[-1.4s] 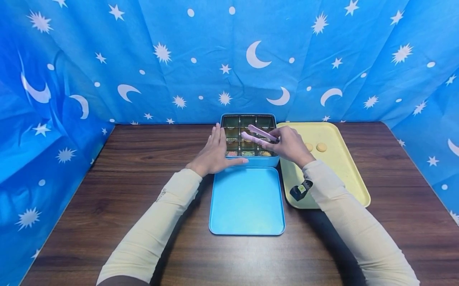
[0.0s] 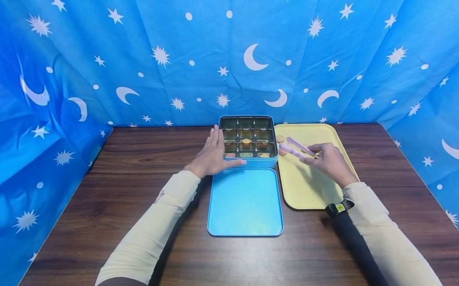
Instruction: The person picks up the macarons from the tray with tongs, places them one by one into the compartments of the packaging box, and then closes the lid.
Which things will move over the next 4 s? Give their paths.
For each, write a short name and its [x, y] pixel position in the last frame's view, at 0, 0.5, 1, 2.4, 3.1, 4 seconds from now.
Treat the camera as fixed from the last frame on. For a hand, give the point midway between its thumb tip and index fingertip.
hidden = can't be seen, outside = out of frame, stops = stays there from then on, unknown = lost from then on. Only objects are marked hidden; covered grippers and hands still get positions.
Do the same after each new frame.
pink-tipped tongs: [300, 151] [298, 156] [298, 157] [281, 137] [253, 138] [248, 140]
pink macaron: [283, 152] [282, 151] [283, 150] [267, 131] [239, 132] [229, 141]
right hand: [293, 154] [290, 158] [292, 159] [275, 142] [248, 142] [242, 143]

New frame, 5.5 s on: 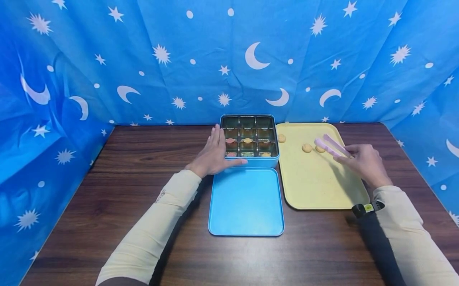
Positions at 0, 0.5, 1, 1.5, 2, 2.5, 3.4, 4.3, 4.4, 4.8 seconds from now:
pink-tipped tongs: [334, 149] [333, 154] [333, 150] [313, 139] [291, 129] [280, 126] [290, 125] [320, 149] [320, 150] [320, 153]
yellow macaron: [320, 149] [320, 148] [320, 144] [300, 132] [278, 122] [269, 120] [265, 128] stops
right hand: [327, 153] [326, 158] [326, 154] [307, 143] [284, 134] [273, 131] [281, 131] [312, 152] [313, 154] [313, 157]

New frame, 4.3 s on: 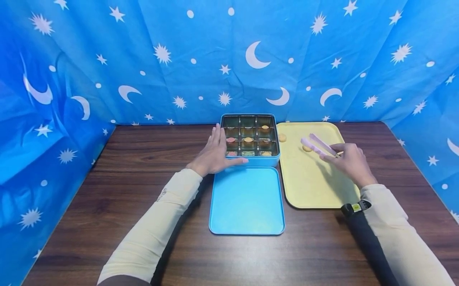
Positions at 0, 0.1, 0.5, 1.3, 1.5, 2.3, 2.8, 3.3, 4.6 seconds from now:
pink-tipped tongs: [321, 148] [321, 149] [320, 152] [320, 152] [319, 149] [298, 134] [276, 126] [264, 124] [287, 127]
yellow macaron: [307, 148] [307, 148] [307, 146] [308, 145] [306, 142] [285, 127] [264, 119] [253, 118] [247, 125]
right hand: [313, 152] [314, 153] [314, 156] [313, 155] [312, 153] [291, 139] [269, 131] [256, 129] [279, 132]

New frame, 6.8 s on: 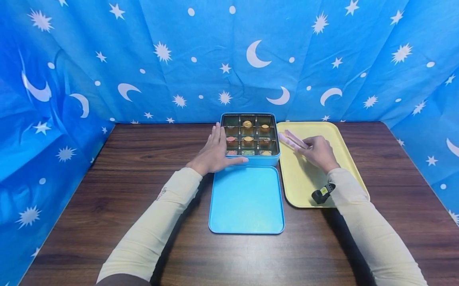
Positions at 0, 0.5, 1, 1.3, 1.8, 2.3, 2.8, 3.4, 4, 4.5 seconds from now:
pink-tipped tongs: [296, 142] [299, 137] [296, 128] [290, 124] [266, 122] [248, 123] [250, 123] [283, 120] [334, 131] [360, 146]
yellow macaron: [283, 136] [286, 129] [283, 120] [277, 117] [253, 114] [237, 118] [234, 122] [231, 126] stops
right hand: [288, 146] [291, 141] [289, 134] [282, 130] [259, 127] [241, 129] [243, 128] [276, 127] [326, 136] [350, 151]

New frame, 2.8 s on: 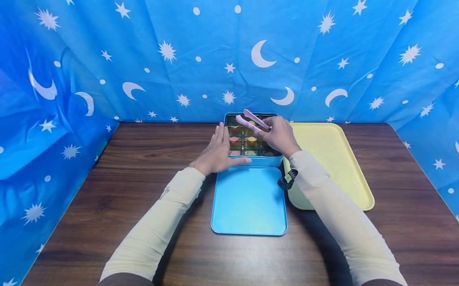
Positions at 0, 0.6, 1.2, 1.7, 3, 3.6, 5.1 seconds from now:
pink-tipped tongs: [255, 123] [289, 121] [340, 133] [367, 149] [370, 160] [372, 166] [372, 166]
left hand: [228, 142] [229, 142] [228, 142] [228, 142] [229, 140] [206, 145] [208, 191]
right hand: [247, 129] [280, 127] [331, 137] [355, 153] [356, 166] [356, 162] [271, 190]

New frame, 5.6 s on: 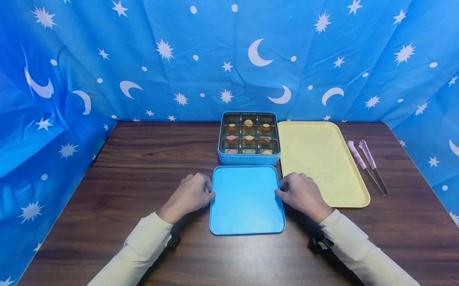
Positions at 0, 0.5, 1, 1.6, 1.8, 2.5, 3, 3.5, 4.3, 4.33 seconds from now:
blue tin lid: [247, 199] [249, 196] [252, 173] [257, 141] [258, 130] [259, 113] [259, 108] [259, 114] [253, 123] [253, 124]
left hand: [205, 193] [204, 190] [203, 168] [210, 140] [213, 133] [219, 120] [217, 116] [217, 121] [217, 132] [217, 133]
right hand: [267, 189] [271, 184] [278, 163] [286, 132] [287, 125] [284, 112] [283, 107] [277, 117] [265, 132] [264, 133]

